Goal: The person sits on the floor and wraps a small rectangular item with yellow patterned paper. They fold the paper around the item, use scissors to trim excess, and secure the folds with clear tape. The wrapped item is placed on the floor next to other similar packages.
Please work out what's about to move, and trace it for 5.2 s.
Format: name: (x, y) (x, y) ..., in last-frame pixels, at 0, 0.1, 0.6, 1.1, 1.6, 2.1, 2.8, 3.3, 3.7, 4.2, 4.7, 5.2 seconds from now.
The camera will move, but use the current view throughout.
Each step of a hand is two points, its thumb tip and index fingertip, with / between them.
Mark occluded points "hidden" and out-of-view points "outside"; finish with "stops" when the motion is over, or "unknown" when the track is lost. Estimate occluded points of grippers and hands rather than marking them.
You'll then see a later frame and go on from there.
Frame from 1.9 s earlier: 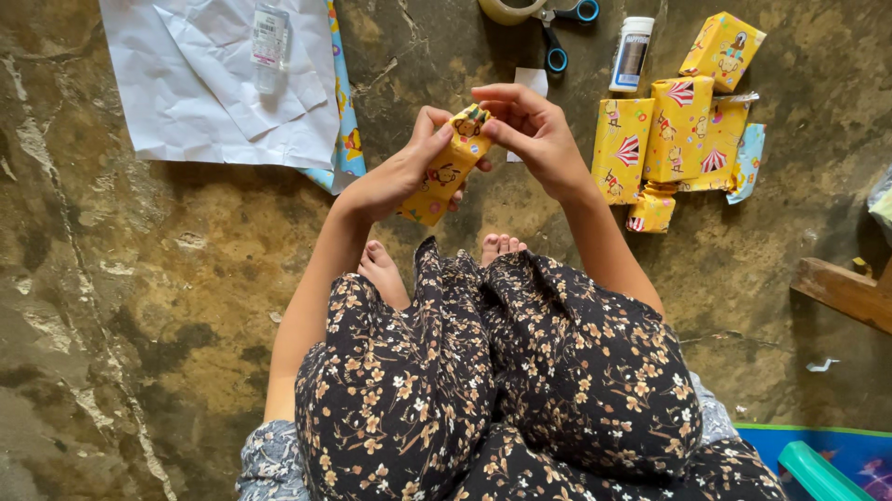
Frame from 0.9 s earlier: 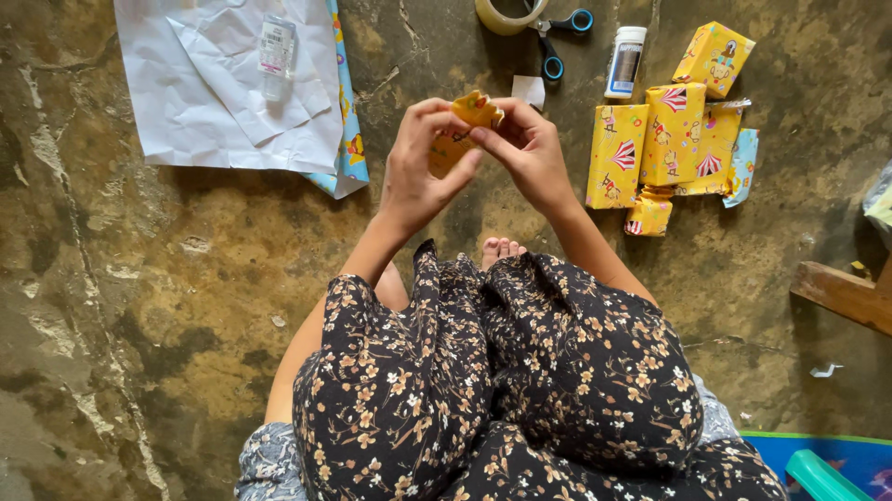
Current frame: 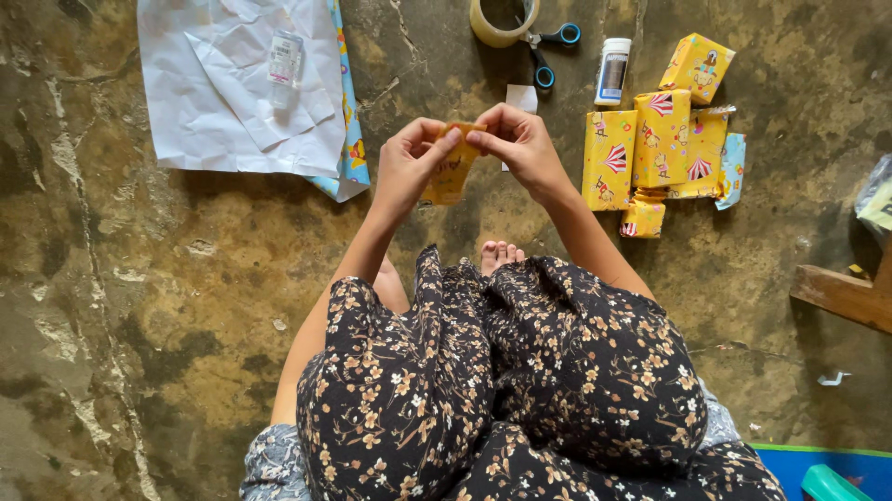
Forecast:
small package in yellow patterned paper: (450, 164) (451, 168) (435, 77) (432, 112) (433, 112) (433, 111) (436, 110) (441, 106) (444, 113) (441, 116) (441, 117) (445, 109)
small white paper scrap: (520, 104) (520, 104) (520, 104) (520, 104) (520, 104) (520, 104) (520, 104) (520, 104) (520, 104) (527, 157) (532, 132) (532, 132)
left hand: (453, 137)/(452, 139) (450, 134)/(449, 141) (426, 107)/(426, 96) (427, 159)/(425, 154) (432, 160)/(426, 157) (433, 160)/(424, 160) (435, 154)/(422, 158) (435, 151)/(421, 153) (428, 155)/(417, 150) (426, 159)/(404, 135) (425, 154)/(404, 127) (413, 140)/(403, 128)
right hand: (474, 137)/(477, 133) (474, 141)/(479, 140) (469, 112)/(469, 103) (456, 155)/(454, 147) (449, 158)/(452, 147) (450, 160)/(453, 149) (452, 151)/(464, 146) (448, 146)/(463, 145) (449, 151)/(465, 149) (461, 177)/(440, 157) (464, 173)/(436, 156) (448, 155)/(445, 143)

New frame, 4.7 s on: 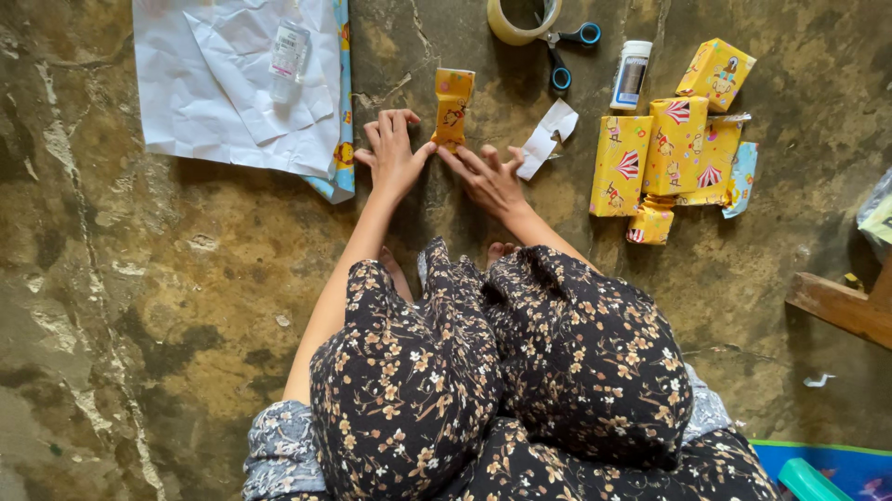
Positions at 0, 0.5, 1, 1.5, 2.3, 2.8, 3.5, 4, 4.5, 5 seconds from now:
small package in yellow patterned paper: (452, 109) (456, 100) (444, 150) (451, 131) (444, 76) (444, 99) (451, 92) stops
roll of clear tape: (523, 17) (523, 17) (523, 17) (523, 17) (523, 17) (523, 17) (498, 33) (506, 114) (527, 186) (522, 180)
left hand: (432, 147)/(412, 119) (420, 133)/(411, 120) (451, 128)/(445, 113) (448, 117)/(441, 126) (437, 126)/(432, 121) (439, 147)/(418, 143) (428, 100)/(417, 78) (499, 134)/(488, 62) (502, 141)/(511, 127) (482, 116)/(514, 133)
right hand: (470, 167)/(443, 149) (455, 148)/(452, 136) (468, 133)/(460, 137) (472, 128)/(469, 130) (466, 125)/(462, 115) (475, 155)/(458, 138) (520, 77)/(522, 57) (523, 158)/(523, 129) (549, 200)/(540, 170) (540, 216)/(531, 155)

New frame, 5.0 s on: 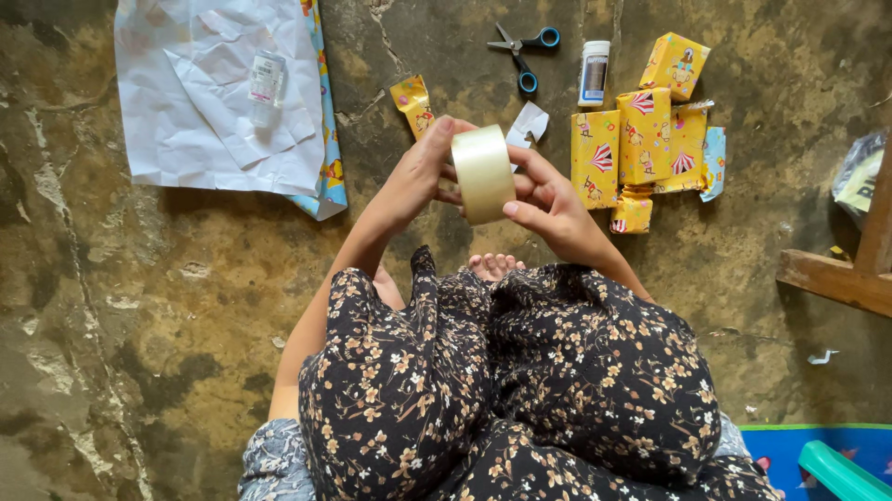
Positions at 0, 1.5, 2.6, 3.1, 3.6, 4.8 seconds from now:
roll of clear tape: (484, 174) (501, 134) (480, 150) (471, 142) (471, 137) (473, 149)
left hand: (443, 119)/(479, 135) (494, 190)/(462, 109) (481, 210)/(455, 123) (495, 212)/(438, 103) (494, 206)/(427, 90) (486, 206)/(447, 119)
right hand: (507, 208)/(494, 152) (527, 181)/(517, 126) (502, 193)/(482, 139) (498, 191)/(482, 153) (501, 203)/(485, 145) (503, 198)/(479, 153)

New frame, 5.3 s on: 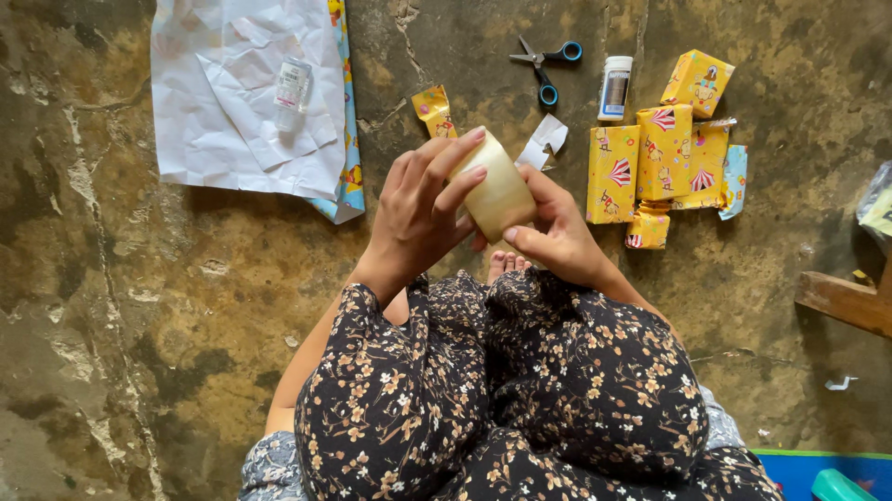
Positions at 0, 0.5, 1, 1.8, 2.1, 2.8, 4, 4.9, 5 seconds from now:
left hand: (484, 210)/(480, 165) (502, 234)/(461, 152) (501, 234)/(468, 153) (498, 239)/(461, 159) (505, 238)/(473, 144) (494, 230)/(483, 182) (500, 232)/(480, 175) (503, 238)/(452, 148) (509, 245)/(453, 138)
right hand: (512, 236)/(490, 182) (515, 241)/(494, 181) (516, 240)/(494, 175) (518, 237)/(502, 176) (506, 225)/(499, 185) (523, 231)/(499, 185) (510, 216)/(494, 182) (505, 228)/(486, 176) (492, 221)/(482, 179)

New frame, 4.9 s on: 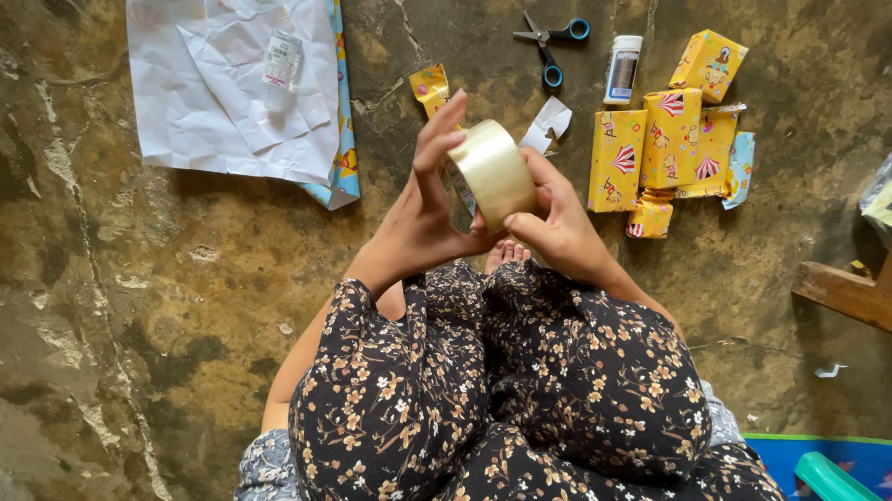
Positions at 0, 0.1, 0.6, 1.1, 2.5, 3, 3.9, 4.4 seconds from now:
roll of clear tape: (492, 177) (487, 178) (486, 179) (491, 178) (494, 177) (493, 171) (506, 144) (498, 148)
left hand: (509, 231)/(458, 138) (514, 239)/(459, 126) (509, 238)/(457, 129) (500, 215)/(470, 139) (500, 213)/(476, 142) (490, 240)/(438, 117) (461, 174)/(450, 164) (464, 169)/(453, 142)
right hand: (511, 220)/(492, 164) (497, 214)/(487, 168) (502, 231)/(486, 155) (496, 215)/(483, 157) (503, 226)/(503, 142) (502, 224)/(493, 159) (488, 202)/(502, 152) (479, 195)/(499, 140)

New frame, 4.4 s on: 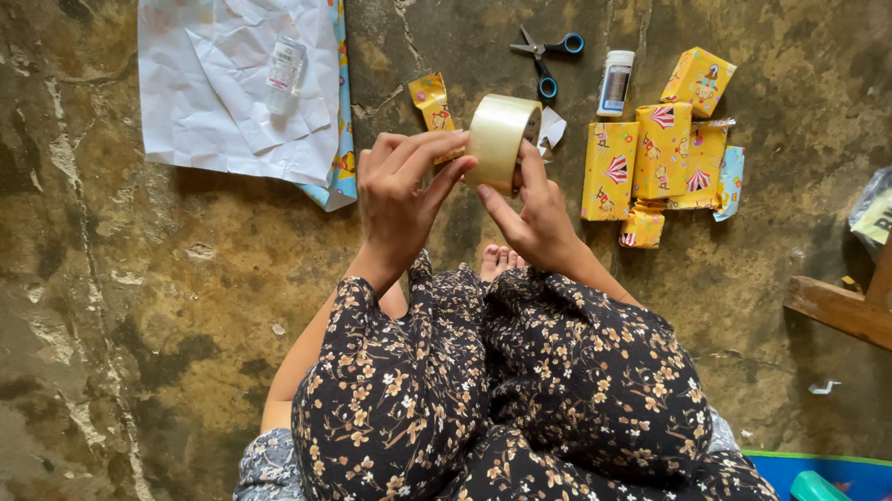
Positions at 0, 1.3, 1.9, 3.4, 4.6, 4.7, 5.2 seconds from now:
roll of clear tape: (502, 145) (472, 143) (478, 146) (439, 195) stops
black and blue scissors: (546, 56) (546, 56) (546, 56) (546, 56) (483, 177) (482, 170) (469, 163)
left hand: (470, 163)/(460, 136) (458, 154)/(434, 138) (454, 144)/(445, 138) (442, 217)/(429, 149) stops
right hand: (482, 191)/(503, 139) (468, 165)/(477, 144) (464, 172)/(474, 148) (487, 166)/(491, 159) (502, 199)/(488, 178) (506, 199)/(492, 171) (491, 191)/(476, 163)

